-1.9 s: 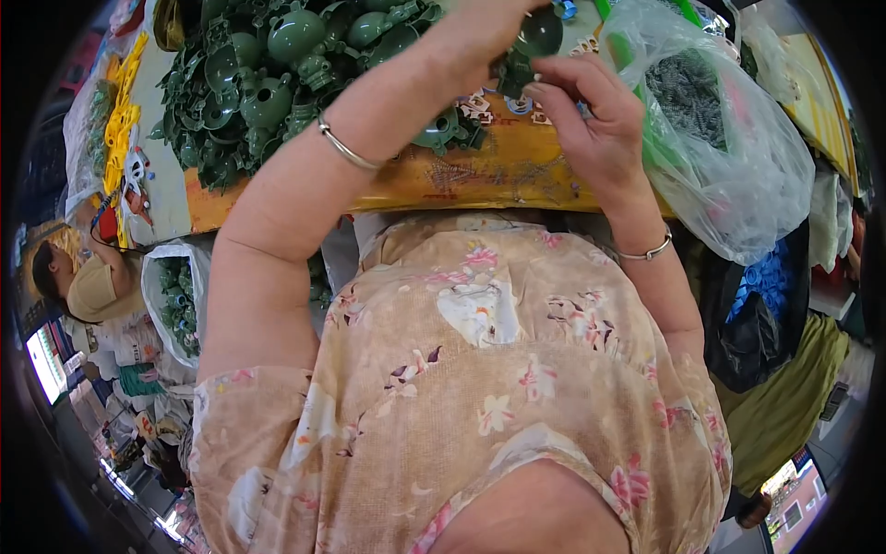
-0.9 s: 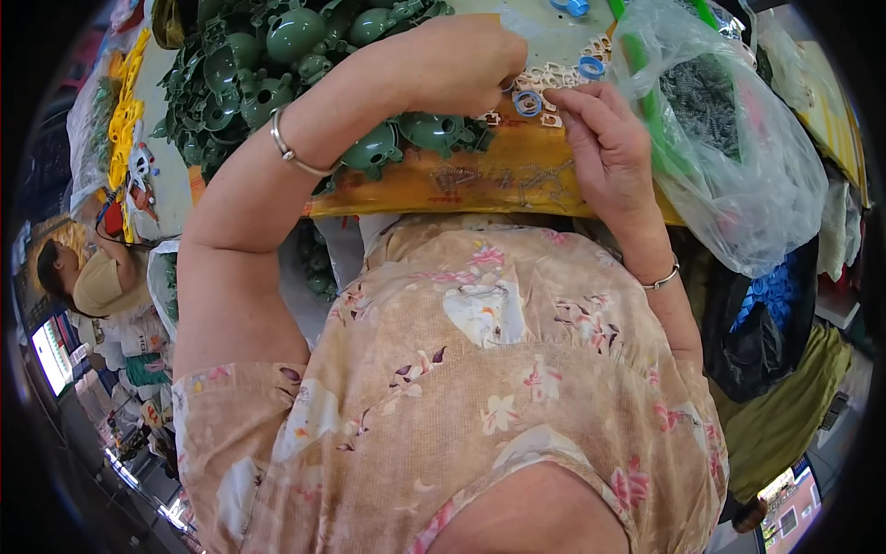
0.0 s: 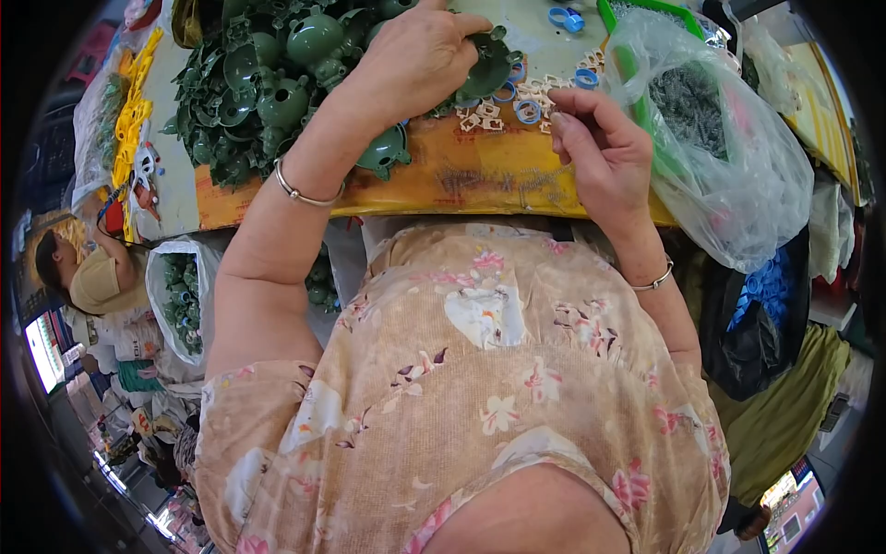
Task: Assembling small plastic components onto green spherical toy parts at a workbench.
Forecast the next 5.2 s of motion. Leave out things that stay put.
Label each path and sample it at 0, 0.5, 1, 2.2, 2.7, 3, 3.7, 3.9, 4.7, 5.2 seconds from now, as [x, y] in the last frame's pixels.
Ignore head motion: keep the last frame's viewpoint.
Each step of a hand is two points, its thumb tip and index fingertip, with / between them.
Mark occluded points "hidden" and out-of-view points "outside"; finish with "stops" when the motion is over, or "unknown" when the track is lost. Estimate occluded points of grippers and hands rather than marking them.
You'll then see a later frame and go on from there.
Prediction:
green plastic toy half-shell: [485, 65] [521, 94] [530, 86] hidden hidden hidden hidden hidden hidden hidden
green plastic toy half-shell: hidden hidden hidden hidden [534, 48] [533, 108] [539, 125] [536, 127] hidden hidden
left hand: [461, 46]/[470, 29] [533, 38]/[538, 51] [533, 25]/[547, 43] [501, 60]/[499, 54] [535, 59]/[536, 41] [549, 95]/[559, 83] [529, 103]/[550, 85] [526, 103]/[549, 87] unknown
right hand: [555, 119]/[548, 107] [538, 115]/[541, 103] [528, 125]/[526, 112] [523, 149]/[523, 141] [587, 97]/[583, 85] [577, 86]/[577, 73] [556, 102]/[565, 93] [552, 101]/[560, 96] [489, 179]/[493, 170] [516, 151]/[516, 149]

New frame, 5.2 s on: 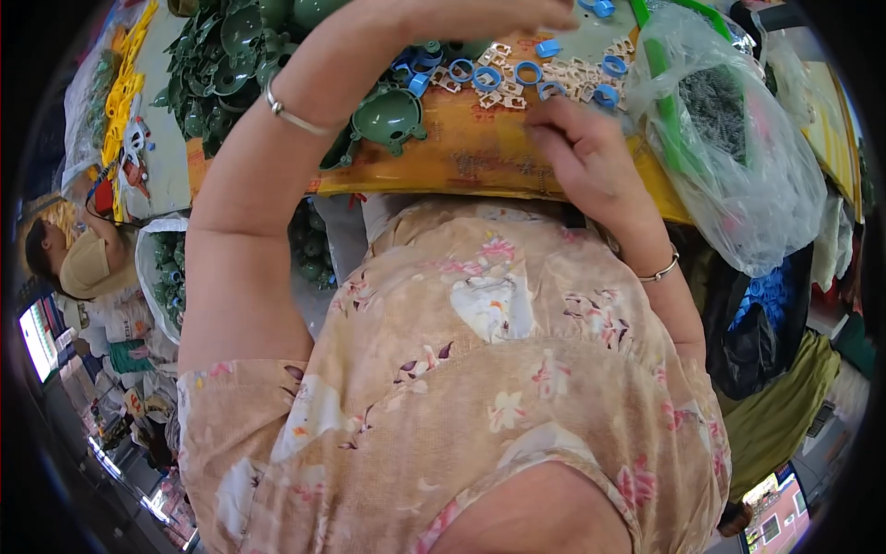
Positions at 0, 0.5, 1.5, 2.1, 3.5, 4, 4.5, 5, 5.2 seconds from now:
green plastic toy half-shell: hidden hidden hidden outside [544, 106] [548, 119] [543, 119] [534, 27] hidden
left hand: [568, 11]/[562, 16] [549, 108]/[549, 103] [454, 1]/outside outside [575, 34]/[575, 67] [589, 48]/[593, 65] [575, 47]/[585, 72] outside outside
right hand: [535, 133]/[534, 131] [556, 116]/[552, 127] [568, 118]/[566, 112] [582, 104]/[577, 93] [581, 86]/[587, 77] [579, 89]/[585, 80] [578, 91]/[583, 84] [536, 130]/[538, 123] [508, 157]/[517, 148]

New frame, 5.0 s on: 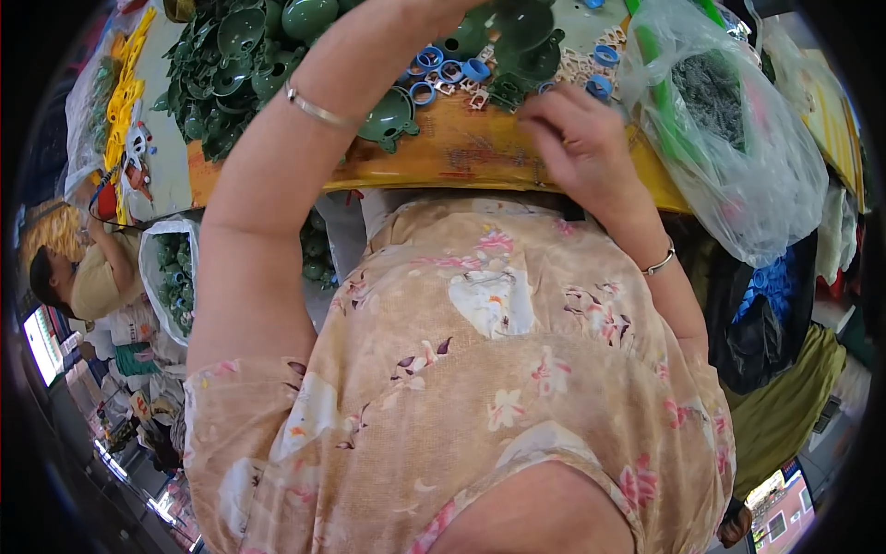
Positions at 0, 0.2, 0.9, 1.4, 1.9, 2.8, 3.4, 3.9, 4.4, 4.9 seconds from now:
green plastic toy half-shell: hidden hidden hidden hidden hidden hidden hidden [491, 33] [532, 79] [531, 88]
left hand: outside outside [525, 45]/[528, 26] [542, 3]/[561, 11] [556, 11]/[571, 32] outside outside [491, 18]/[462, 6] [531, 75]/[553, 42] [520, 73]/[550, 48]
right hand: [530, 121]/[532, 114] [504, 149]/[512, 140] [547, 122]/[547, 109] [554, 97]/[554, 87] [548, 101]/[547, 86] [488, 156]/[496, 146] [511, 130]/[508, 122] [553, 79]/[550, 64] [562, 71]/[570, 59] [549, 74]/[561, 68]

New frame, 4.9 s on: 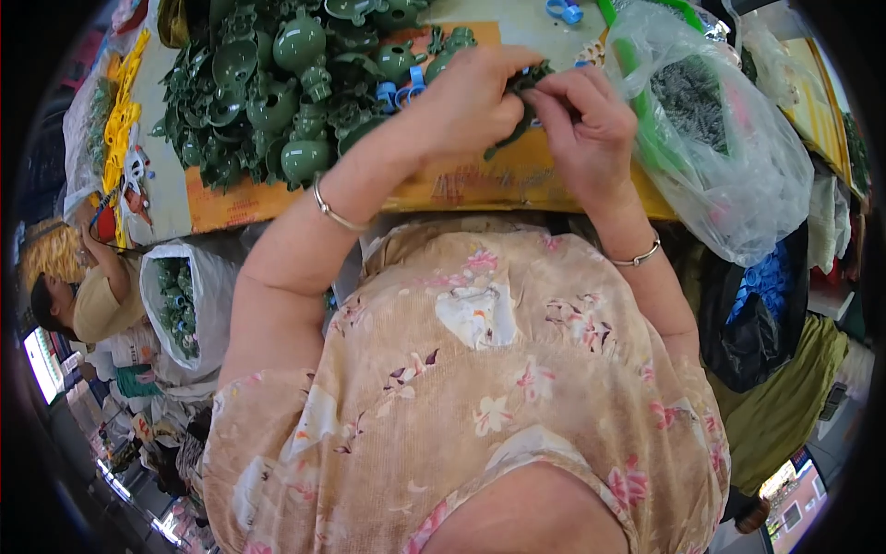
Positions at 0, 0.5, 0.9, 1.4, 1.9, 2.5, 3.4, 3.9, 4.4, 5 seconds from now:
green plastic toy half-shell: [444, 60] [444, 60] [444, 60] [444, 60] [444, 82] [496, 79] [504, 117] hidden hidden hidden
left hand: [506, 93]/[534, 67] outside outside [482, 56]/[469, 45] [470, 52]/[449, 35] [502, 39]/[535, 43] [533, 64]/[544, 57] outside outside [434, 15]/[444, 7]
right hand: [533, 94]/[545, 87] [470, 169]/[462, 160] [452, 172]/[438, 159] [496, 144]/[480, 128] [519, 122]/[515, 111] [549, 75]/[545, 67] [530, 81]/[538, 80] [475, 186]/[465, 185] [472, 190]/[468, 179] [476, 175]/[473, 163]

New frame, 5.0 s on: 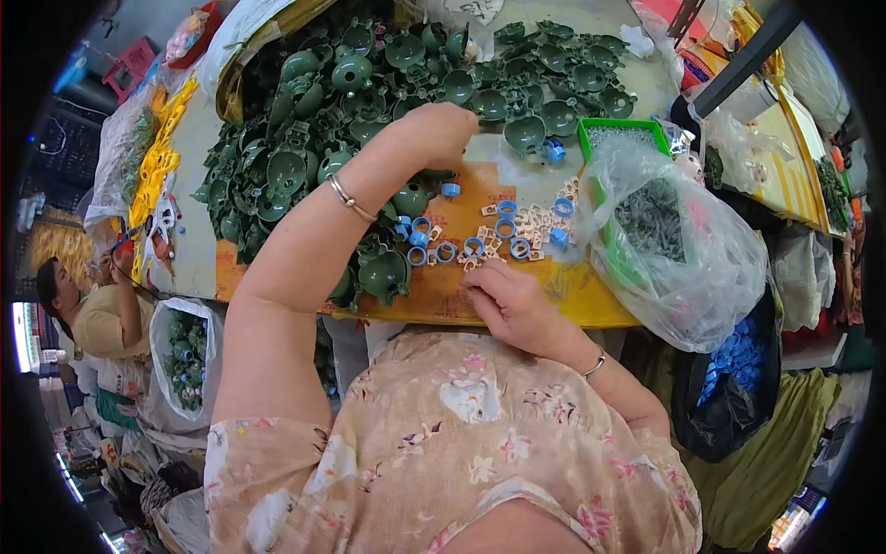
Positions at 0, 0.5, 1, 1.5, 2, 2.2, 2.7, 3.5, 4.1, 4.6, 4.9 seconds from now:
green plastic toy half-shell: hidden hidden hidden [473, 125] [502, 204] [501, 204] [503, 207] [503, 219] [486, 182] hidden hidden
left hand: [445, 150]/[454, 142] [425, 117]/[422, 110] [472, 135]/[493, 128] [472, 117]/[491, 101] [506, 153]/[538, 164] [504, 152]/[530, 164] [510, 159]/[528, 173] [515, 170]/[529, 186] [488, 129]/[492, 147] [566, 19]/[540, 34] [467, 141]/[480, 136]
right hand: [471, 295]/[468, 286] [474, 286]/[471, 278] [474, 287]/[471, 280] [504, 255]/[498, 248] [523, 234]/[525, 225] [513, 245]/[515, 234] [503, 253]/[508, 242] [502, 258]/[505, 249] [473, 281]/[470, 278] [459, 316]/[454, 309] [477, 295]/[471, 282]

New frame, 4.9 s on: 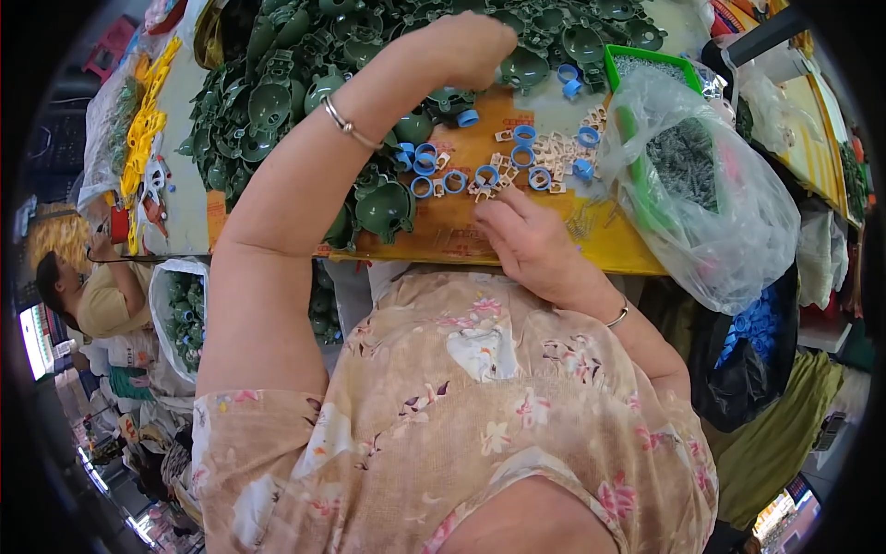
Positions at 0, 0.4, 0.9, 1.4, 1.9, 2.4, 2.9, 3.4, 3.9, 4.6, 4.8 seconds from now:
green plastic toy half-shell: hidden [451, 78] [520, 133] [509, 132] [515, 140] [482, 114] hidden hidden hidden hidden hidden
green plastic toy half-shell: hidden hidden hidden [457, 92] [457, 92] [457, 92] [457, 92] [457, 98] [470, 87] [506, 156] [515, 164]
left hand: [477, 65]/[491, 60] [428, 50]/[433, 40] [520, 123]/[528, 118] [514, 84]/[535, 92] [521, 93]/[539, 103] [483, 48]/[507, 69] outside [443, 77]/[458, 72] [464, 66]/[487, 34] [519, 80]/[535, 92] [535, 88]/[542, 102]
right hand: [490, 232]/[484, 218] [491, 228]/[484, 215] [516, 176]/[513, 163] [523, 177]/[521, 164] [516, 182]/[518, 170] [511, 184]/[510, 161] [460, 243]/[463, 234] [472, 231]/[469, 222] [522, 167]/[520, 155] [517, 173]/[521, 164] [512, 174]/[515, 165]

